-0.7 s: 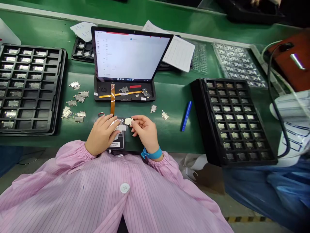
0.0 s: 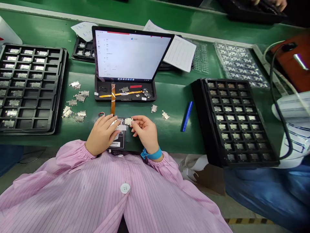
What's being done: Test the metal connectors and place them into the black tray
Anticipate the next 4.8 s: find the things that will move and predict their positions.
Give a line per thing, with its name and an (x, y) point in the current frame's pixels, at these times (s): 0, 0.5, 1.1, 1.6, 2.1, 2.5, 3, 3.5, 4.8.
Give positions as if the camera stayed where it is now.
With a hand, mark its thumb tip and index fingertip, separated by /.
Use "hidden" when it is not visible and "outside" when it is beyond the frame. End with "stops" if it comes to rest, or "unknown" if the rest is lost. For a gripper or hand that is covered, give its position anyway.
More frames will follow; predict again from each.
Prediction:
left hand: (118, 130)/(122, 122) (118, 131)/(122, 122) (116, 131)/(124, 125) (118, 130)/(125, 121) (128, 123)/(132, 122) (128, 124)/(134, 122) (128, 127)/(133, 117) (124, 130)/(128, 125) unknown

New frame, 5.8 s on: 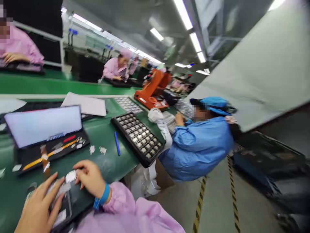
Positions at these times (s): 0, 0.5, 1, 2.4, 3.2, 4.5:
small silver metal connector: (71, 176) (70, 171) (70, 177) (91, 153) stops
small silver metal connector: outside outside outside outside (52, 203) hidden
small black test card: hidden hidden (71, 176) (84, 164) (66, 196) (69, 191)
right hand: (76, 170)/(75, 166) (69, 179)/(64, 179) (74, 176)/(73, 176) (86, 161)/(89, 165) (64, 187)/(72, 190) (66, 187)/(74, 190)

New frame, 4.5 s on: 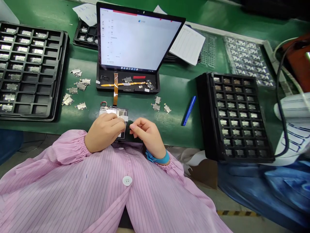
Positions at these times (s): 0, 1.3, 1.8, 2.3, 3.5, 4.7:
left hand: (122, 125)/(121, 131) (122, 122)/(125, 115) (121, 122)/(126, 115) (129, 116)/(133, 107) (128, 123)/(127, 115) (127, 117)/(129, 108)
right hand: (129, 124)/(133, 130) (134, 111)/(133, 110) (133, 111)/(132, 109) (137, 111)/(134, 107) (136, 111)/(136, 107) (135, 113)/(135, 108)

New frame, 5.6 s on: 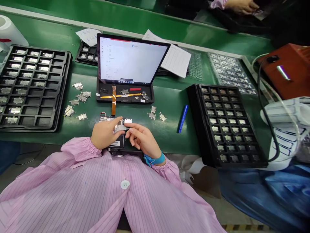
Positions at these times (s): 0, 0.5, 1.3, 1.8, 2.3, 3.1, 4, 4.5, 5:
small silver metal connector: (128, 122) (128, 122) (130, 129) (136, 133) (149, 117) stops
small silver metal connector: (82, 117) (82, 117) (82, 117) (82, 117) (81, 117) (115, 136) (122, 137) (123, 129) (128, 122)
small black test card: hidden hidden (133, 129) (149, 127) (145, 121) (127, 134) (125, 137) hidden hidden
left hand: (122, 130)/(121, 118) (121, 130)/(120, 116) (130, 128)/(130, 129) (130, 128)/(134, 129) (84, 119)/(82, 113) (115, 133)/(115, 136) (118, 133)/(120, 138) (122, 132)/(124, 120) (120, 131)/(122, 124)
right hand: (129, 128)/(124, 124) (129, 127)/(122, 126) (131, 130)/(132, 134) (151, 127)/(148, 132) (146, 120)/(145, 123) (128, 131)/(130, 129) (124, 134)/(127, 132) (127, 127)/(129, 125) (131, 121)/(132, 119)

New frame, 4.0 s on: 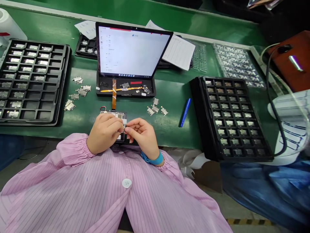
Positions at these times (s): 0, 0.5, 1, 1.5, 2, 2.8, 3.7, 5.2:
small silver metal connector: (123, 130) (124, 122) (129, 115) stops
left hand: (119, 127)/(121, 131) (123, 126)/(125, 114) (121, 125)/(123, 118) (121, 126)/(125, 119) (128, 120)/(129, 112) (130, 119)/(132, 108) (123, 123)/(126, 116) (123, 123)/(125, 116)
right hand: (125, 127)/(128, 126) (128, 121)/(129, 118) (132, 115)/(133, 114) (132, 114)/(132, 113) (134, 115)/(134, 109) (134, 115)/(135, 110) stops

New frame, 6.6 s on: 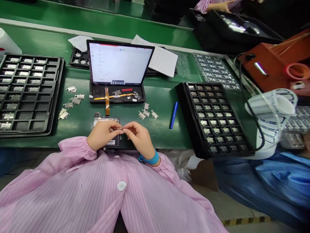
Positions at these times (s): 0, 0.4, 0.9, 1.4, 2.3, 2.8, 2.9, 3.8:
small silver metal connector: (121, 129) (124, 125) (150, 109) stops
small silver metal connector: (62, 114) (62, 114) (71, 117) (80, 120) (114, 139) (117, 138) (117, 137) (122, 120)
small silver metal connector: (65, 115) (65, 115) (76, 116) (86, 118) (87, 110) stops
small black test card: hidden (146, 122) (141, 119) (132, 121) (122, 137) (120, 136) (120, 135) hidden
left hand: (122, 130)/(124, 130) (122, 125)/(125, 126) (84, 114)/(87, 109) (84, 119)/(85, 118) (109, 140)/(112, 146) (111, 143)/(115, 148) (112, 140)/(117, 143) (115, 128)/(117, 122)
right hand: (124, 129)/(123, 129) (146, 123)/(146, 126) (141, 119)/(141, 122) (135, 121)/(135, 124) (121, 134)/(125, 137) (118, 134)/(121, 138) (118, 132)/(121, 134) (125, 119)/(125, 117)

